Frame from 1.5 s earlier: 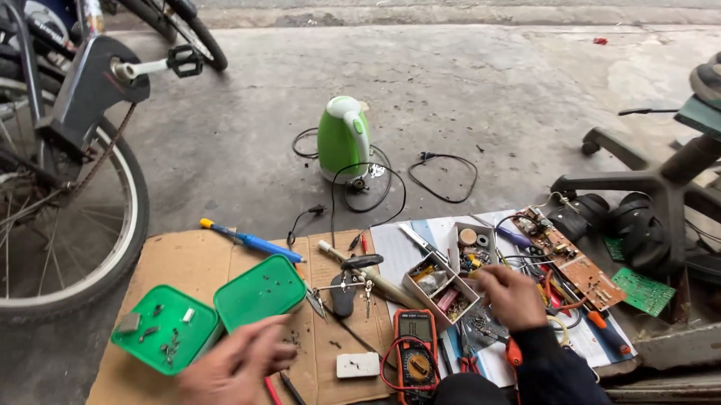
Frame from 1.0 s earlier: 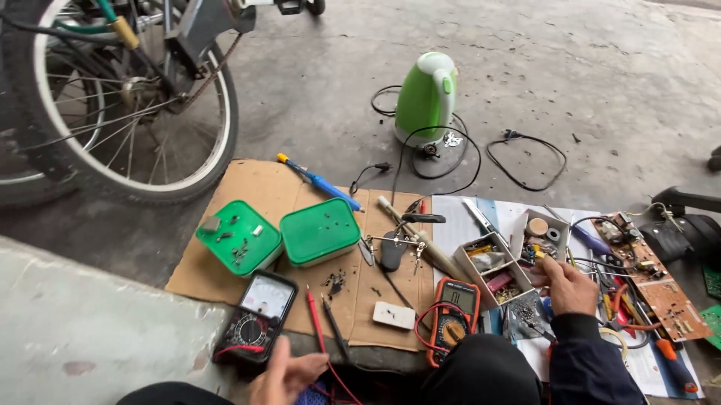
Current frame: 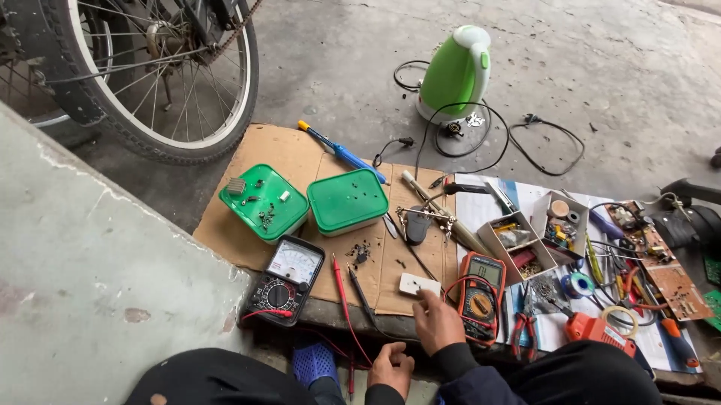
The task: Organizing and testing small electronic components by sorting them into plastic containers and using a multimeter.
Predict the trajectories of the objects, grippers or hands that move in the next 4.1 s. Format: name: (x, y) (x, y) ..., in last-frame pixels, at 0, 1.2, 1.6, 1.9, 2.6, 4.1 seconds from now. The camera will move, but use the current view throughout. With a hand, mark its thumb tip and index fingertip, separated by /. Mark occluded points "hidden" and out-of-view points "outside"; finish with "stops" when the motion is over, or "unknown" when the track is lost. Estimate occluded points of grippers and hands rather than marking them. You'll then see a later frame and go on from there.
bright red analog multimeter probe: (339, 281) (340, 274) (366, 286) (360, 288) (372, 290) (384, 300)
black analog multimeter probe: (359, 292) (433, 267) (415, 258) (405, 261) (402, 258) (417, 293)
left hand: (408, 363)/(401, 349) (347, 284)/(341, 284) (372, 299)/(363, 282) (361, 287)/(364, 290) (364, 288)/(378, 293) (389, 295)/(395, 294)
right hand: (417, 308)/(421, 296) (430, 276)/(434, 262) (418, 263)/(415, 260) (412, 260)/(411, 262) (410, 259)/(402, 255) (424, 300)/(413, 289)

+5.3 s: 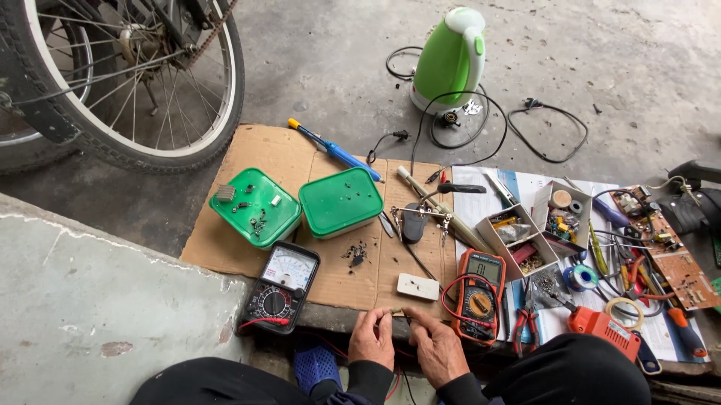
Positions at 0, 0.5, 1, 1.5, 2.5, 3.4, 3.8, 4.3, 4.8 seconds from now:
black analog multimeter probe: (408, 320) (404, 319) (405, 321) (406, 321) (407, 321) (386, 307) (388, 354) stops
small electronic component: (397, 313) (395, 313) (395, 314) (395, 313) (397, 311) (362, 288) (376, 344) stops
left hand: (388, 319)/(388, 315) (385, 321)/(386, 313) (383, 321)/(386, 314) (384, 321)/(384, 316) (386, 319)/(385, 315) (348, 303)/(349, 291) (368, 354)/(371, 349) stops
right hand: (417, 327)/(406, 315) (418, 332)/(405, 318) (417, 332)/(403, 317) (415, 327)/(402, 315) (415, 326)/(403, 314) (404, 327)/(379, 298) (403, 363)/(388, 348) stops

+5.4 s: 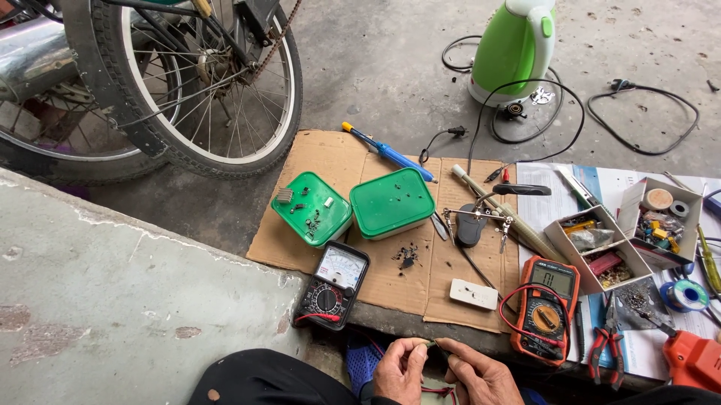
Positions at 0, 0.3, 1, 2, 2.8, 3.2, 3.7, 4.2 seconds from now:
black analog multimeter probe: (442, 351) (442, 351) (421, 354) hidden hidden hidden (434, 380) (434, 380)
small electronic component: (430, 343) (429, 343) (412, 340) (387, 291) (432, 335) (451, 363) (531, 370) (529, 352)
dark red digital multimeter probe: hidden hidden hidden hidden (465, 343) (528, 308) (555, 322) hidden
left hand: (421, 352)/(424, 348) (420, 351)/(423, 347) (402, 334)/(407, 337) (381, 296)/(383, 296) (423, 341)/(428, 342) (439, 367)/(451, 375) (519, 367)/(520, 374) (517, 356)/(521, 356)
right hand: (455, 362)/(441, 346) (455, 362)/(440, 345) (439, 360)/(431, 346) (484, 383)/(483, 365) (506, 399)/(495, 390) (619, 402)/(578, 372) outside/(676, 385) outside

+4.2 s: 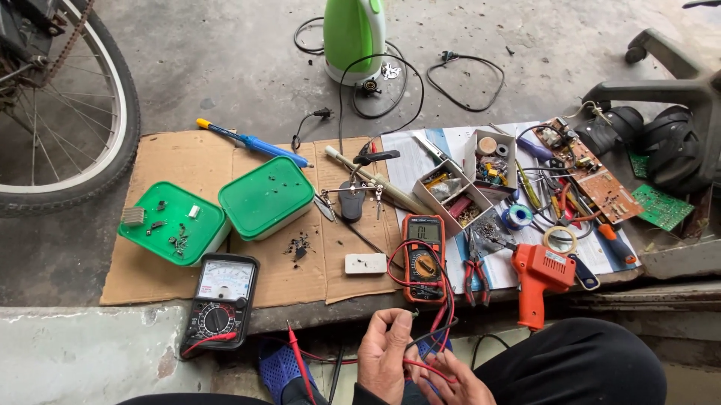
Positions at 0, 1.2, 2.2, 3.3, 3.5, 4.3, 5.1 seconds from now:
small electronic component: (413, 314) hidden (354, 340) (329, 325) (329, 324) (328, 325) (335, 330)
dark red digital multimeter probe: hidden (564, 243) hidden (372, 336) (370, 335) (364, 337) (360, 335)
black digital multimeter probe: hidden (555, 243) hidden (357, 345) (356, 344) (352, 346) (344, 358)
right hand: (454, 358)/(437, 357) (570, 261)/(533, 248) unknown

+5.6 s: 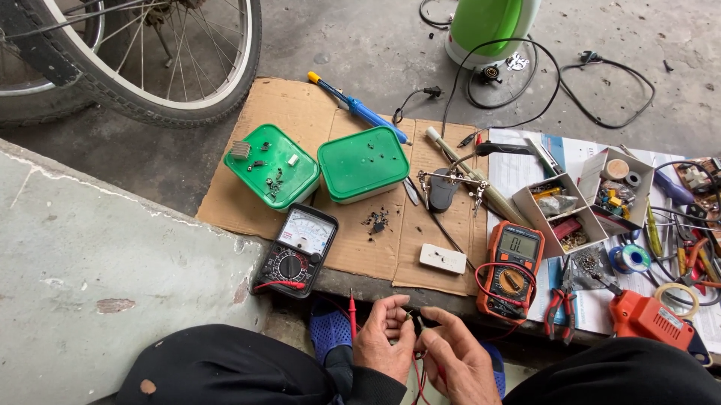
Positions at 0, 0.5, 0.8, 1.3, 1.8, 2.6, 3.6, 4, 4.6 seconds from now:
small electronic component: (407, 315) (413, 319) (416, 320) (417, 322) (418, 320) (418, 321) (432, 321) stops
dark red digital multimeter probe: (427, 337) (434, 356) (435, 358) (432, 357) (431, 354) (433, 356) hidden hidden hidden
left hand: (409, 328)/(404, 301) (412, 334)/(409, 303) (412, 334)/(411, 304) (413, 334)/(413, 307) (416, 334)/(417, 309) (418, 335)/(419, 313) (432, 333)/(432, 309) stops
right hand: (432, 334)/(425, 316) (430, 331)/(422, 315) (431, 329)/(418, 319) (431, 336)/(422, 321) (427, 334)/(419, 322) (429, 332)/(418, 322) (513, 280)/(523, 271) (513, 280)/(517, 271) (494, 299)/(501, 289)

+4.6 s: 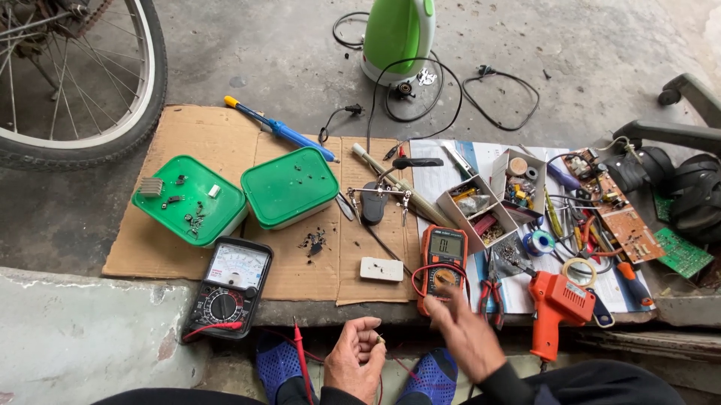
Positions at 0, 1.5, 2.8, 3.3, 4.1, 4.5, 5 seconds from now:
small electronic component: (381, 339) (390, 354) (390, 356) (390, 356) (349, 307) hidden hidden
dark red digital multimeter probe: hidden (409, 390) (411, 390) (412, 390) (413, 354) (413, 332) hidden
black digital multimeter probe: hidden hidden hidden hidden (392, 350) (483, 224) (466, 216)
left hand: (380, 350)/(376, 325) (386, 367)/(387, 340) (387, 368)/(391, 351) (389, 367)/(392, 352) (354, 314)/(350, 307) (350, 259)/(349, 258) (358, 249)/(359, 240)
right hand: (431, 304)/(437, 293) (401, 362)/(392, 352) (401, 365)/(391, 355) (402, 364)/(392, 354) (390, 381)/(380, 369) (479, 240)/(475, 241) (466, 230)/(467, 228)

